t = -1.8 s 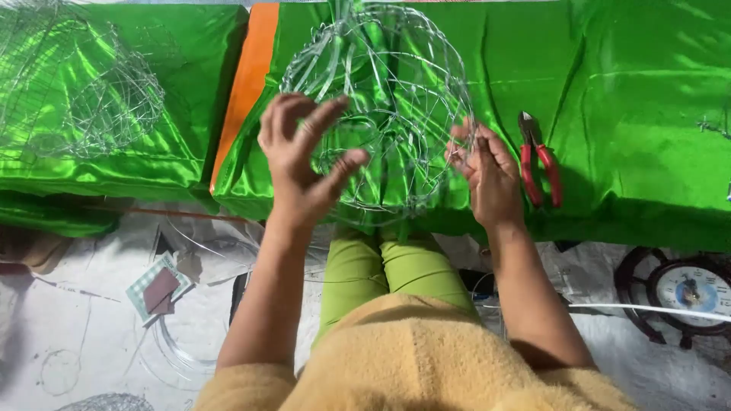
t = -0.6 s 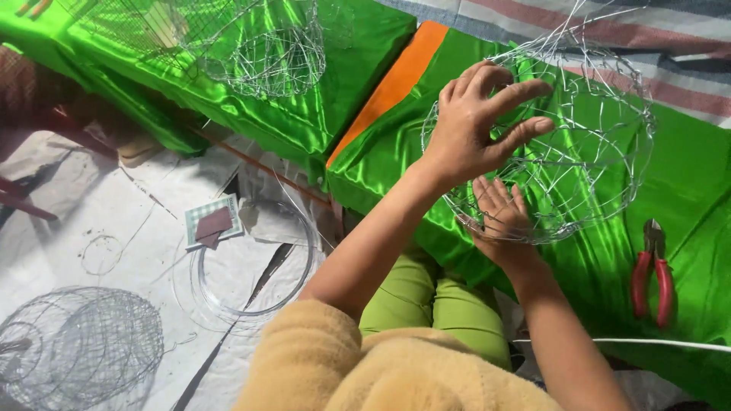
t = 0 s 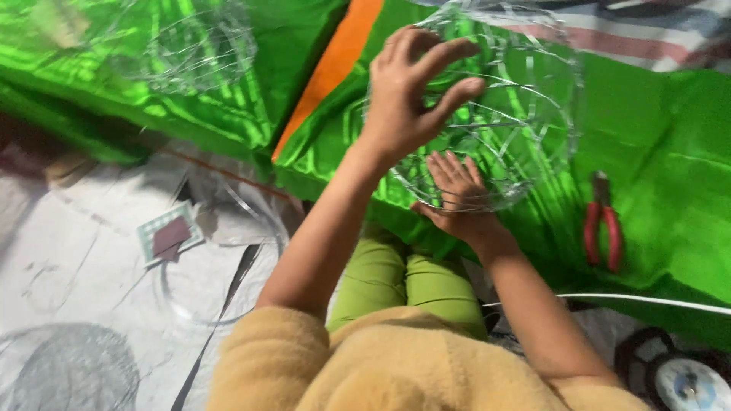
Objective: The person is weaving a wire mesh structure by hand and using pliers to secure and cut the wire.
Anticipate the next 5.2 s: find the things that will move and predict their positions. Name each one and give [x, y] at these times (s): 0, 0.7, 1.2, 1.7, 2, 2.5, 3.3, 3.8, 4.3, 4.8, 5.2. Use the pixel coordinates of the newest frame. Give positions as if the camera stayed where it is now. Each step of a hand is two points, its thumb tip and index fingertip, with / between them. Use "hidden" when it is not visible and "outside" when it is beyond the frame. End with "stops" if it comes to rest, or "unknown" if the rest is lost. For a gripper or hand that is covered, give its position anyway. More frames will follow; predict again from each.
round woven wire basket frame: [477, 105] [472, 108] [467, 107] [508, 74] [507, 103] [515, 87] [461, 94] [487, 94] [481, 98] [460, 80] [457, 80]
left hand: [483, 88]/[474, 50] [488, 106]/[477, 69] [491, 100]/[474, 62] outside [419, 8]/[452, 21] [414, 133]/[409, 105] [381, 133]/[378, 112] [405, 147]/[404, 122] [400, 138]/[396, 117] [393, 140]/[393, 125] [390, 139]/[387, 121]
right hand: [412, 208]/[428, 159] [409, 200]/[433, 154] [407, 202]/[429, 155] [502, 138]/[501, 140] [486, 165]/[477, 158] [486, 100]/[486, 95] [540, 132]/[581, 101] [570, 137]/[606, 100] [598, 194]/[617, 190] [575, 222]/[597, 228] [582, 225]/[596, 228]

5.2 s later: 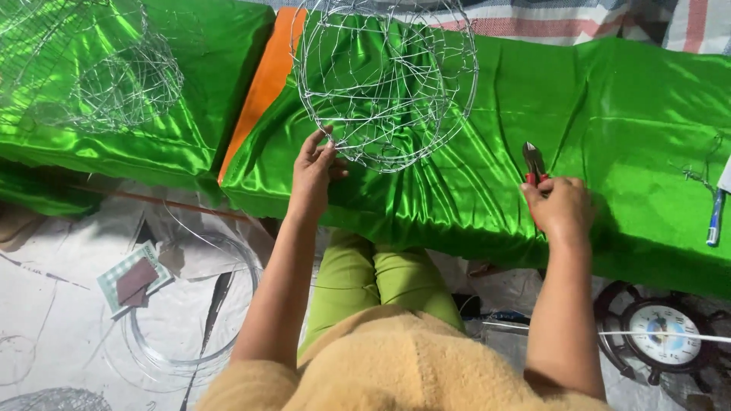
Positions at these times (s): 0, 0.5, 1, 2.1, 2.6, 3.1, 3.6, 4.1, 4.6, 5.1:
round woven wire basket frame: [385, 74] [430, 92] [430, 92] [430, 92] [430, 92] [402, 87] [403, 87] [408, 78] [416, 69] [416, 62]
long silver wire strand: [206, 240] [178, 221] [287, 266] [337, 164] [406, 201] [401, 214] [391, 205] [393, 192] [406, 193] [408, 184]
left hand: [330, 142]/[325, 125] [228, 208]/[231, 198] [365, 275]/[365, 275] [344, 188]/[353, 177] [408, 221]/[414, 214] [401, 229]/[406, 222] [392, 217]/[397, 209] [403, 207]/[405, 195] [409, 212]/[415, 203] [408, 191]/[415, 188]
right hand: [529, 192]/[542, 193] [555, 171]/[580, 174] [561, 158]/[574, 173] [535, 161]/[554, 163] [448, 152]/[444, 140] [424, 171]/[421, 164] [418, 177]/[418, 167] [397, 166]/[409, 167] [412, 138]/[422, 143] [412, 145]/[422, 147]

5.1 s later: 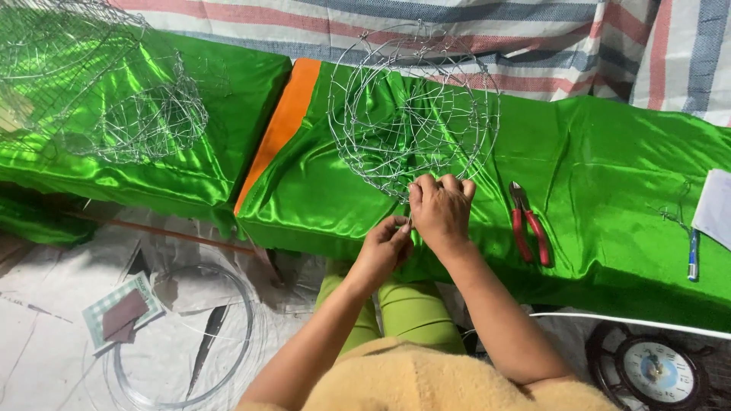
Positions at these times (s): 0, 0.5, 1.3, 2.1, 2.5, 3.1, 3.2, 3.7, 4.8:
round woven wire basket frame: [413, 112] [416, 111] [452, 115] [425, 131] [413, 150] [415, 168] [422, 161] [471, 175] [447, 161]
long silver wire strand: [408, 221] [405, 238] [313, 234] [300, 211] [317, 230] [248, 282] [252, 282] [263, 278] [362, 247]
left hand: [406, 227]/[412, 225] [399, 256]/[407, 251] [308, 258]/[316, 244] [291, 237]/[299, 223] [307, 253]/[315, 234] [340, 247]/[346, 232] [344, 242]/[352, 229] [366, 235]/[372, 227] [434, 143]/[445, 124]
right hand: [410, 185]/[419, 188] [411, 185]/[417, 186] [462, 189]/[467, 182] [498, 148]/[508, 117] [490, 132]/[487, 104] [476, 145]/[464, 116] [477, 150]/[480, 128] [383, 211]/[390, 209] [404, 210]/[405, 207]

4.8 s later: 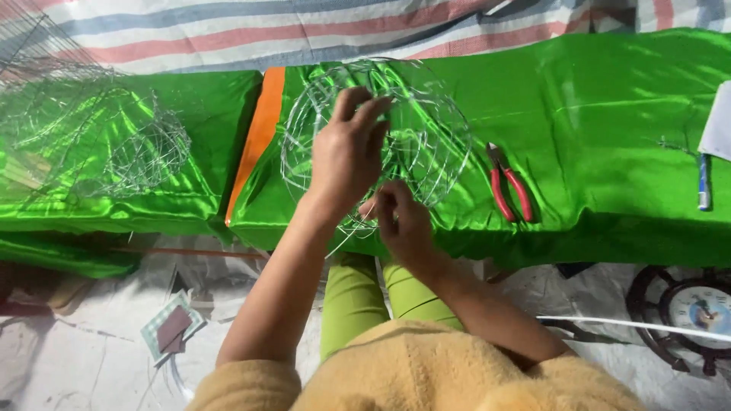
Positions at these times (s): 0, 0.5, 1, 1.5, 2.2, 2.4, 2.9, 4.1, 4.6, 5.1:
long silver wire strand: [340, 242] [324, 247] [337, 249] [340, 244] [343, 246] [344, 245] [346, 240] [257, 288] [257, 286] [248, 288]
left hand: [387, 126]/[392, 105] [357, 145]/[358, 104] [364, 143]/[370, 114] [366, 139]/[368, 108] [369, 133]/[379, 112] [370, 134]/[378, 112] [373, 134]/[380, 108] [396, 163]/[391, 152] [395, 171]/[392, 150] [383, 135]/[380, 120]
right hand: [379, 198]/[380, 195] [379, 163]/[375, 158] [378, 155]/[375, 158] [384, 136]/[383, 146] [378, 145]/[385, 167] [381, 140]/[389, 161] [383, 139]/[393, 158] [399, 110]/[393, 93] [401, 95]/[409, 103] [390, 90]/[393, 97]

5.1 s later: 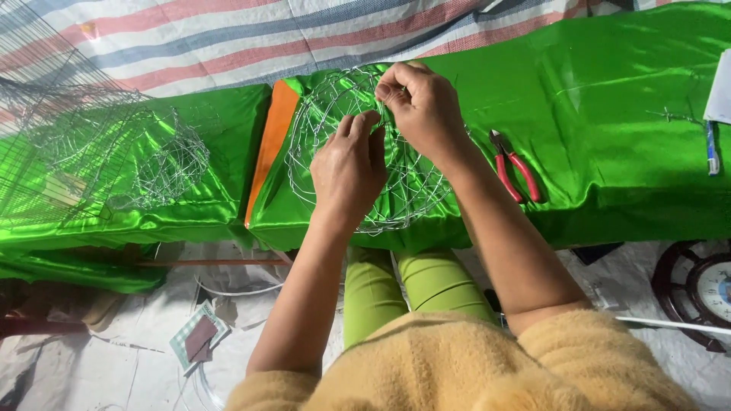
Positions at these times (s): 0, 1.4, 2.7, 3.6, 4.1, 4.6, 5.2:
long silver wire strand: [257, 291] [259, 267] [254, 260] [257, 260] [237, 253] [255, 271] [259, 286]
left hand: [377, 131]/[374, 117] [365, 146]/[370, 137] [371, 151]/[382, 144] [370, 150]/[377, 144] [313, 221]/[313, 211] [336, 223]/[337, 201] [341, 228]/[342, 219]
right hand: [381, 87]/[384, 94] [370, 141]/[387, 127] [381, 138]/[387, 135] [375, 137]/[387, 134] [376, 115]/[399, 110] [372, 196]/[380, 183] [345, 222]/[352, 215]

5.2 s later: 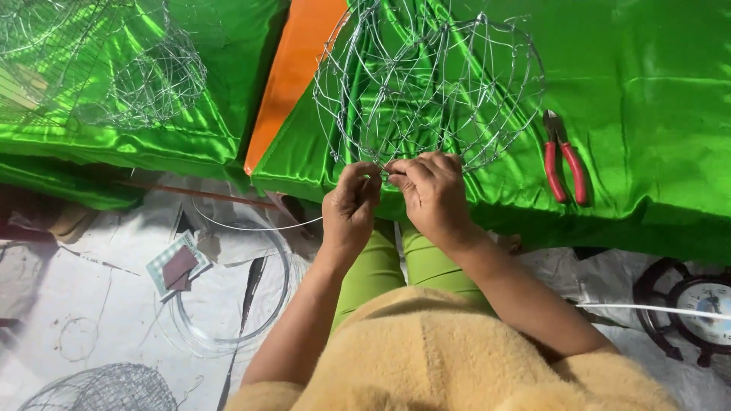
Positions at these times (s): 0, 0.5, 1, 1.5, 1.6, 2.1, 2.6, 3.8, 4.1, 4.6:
round woven wire basket frame: [428, 86] [424, 84] [417, 79] [416, 73] [413, 71] [395, 71] [400, 70] [367, 84] [372, 83] [390, 80]
long silver wire strand: [280, 228] [289, 241] [309, 242] [298, 245] [294, 249] [274, 223] [278, 224] [277, 237] [284, 247] [276, 221]
left hand: [376, 181]/[379, 171] [379, 183]/[377, 177] [383, 182]/[381, 181] [386, 186]/[384, 181] [385, 188]/[384, 182] [388, 185]/[386, 164] [381, 190]/[385, 168] [366, 199]/[363, 189] [372, 200]/[370, 192] [361, 197]/[367, 188]
right hand: [384, 176]/[392, 168] [387, 175]/[394, 171] [382, 168]/[393, 168] [386, 163]/[393, 164] [386, 163]/[391, 165] [391, 166]/[385, 166] [376, 175]/[372, 166] [378, 170]/[374, 171] [377, 172]/[375, 172] [386, 176]/[388, 170]

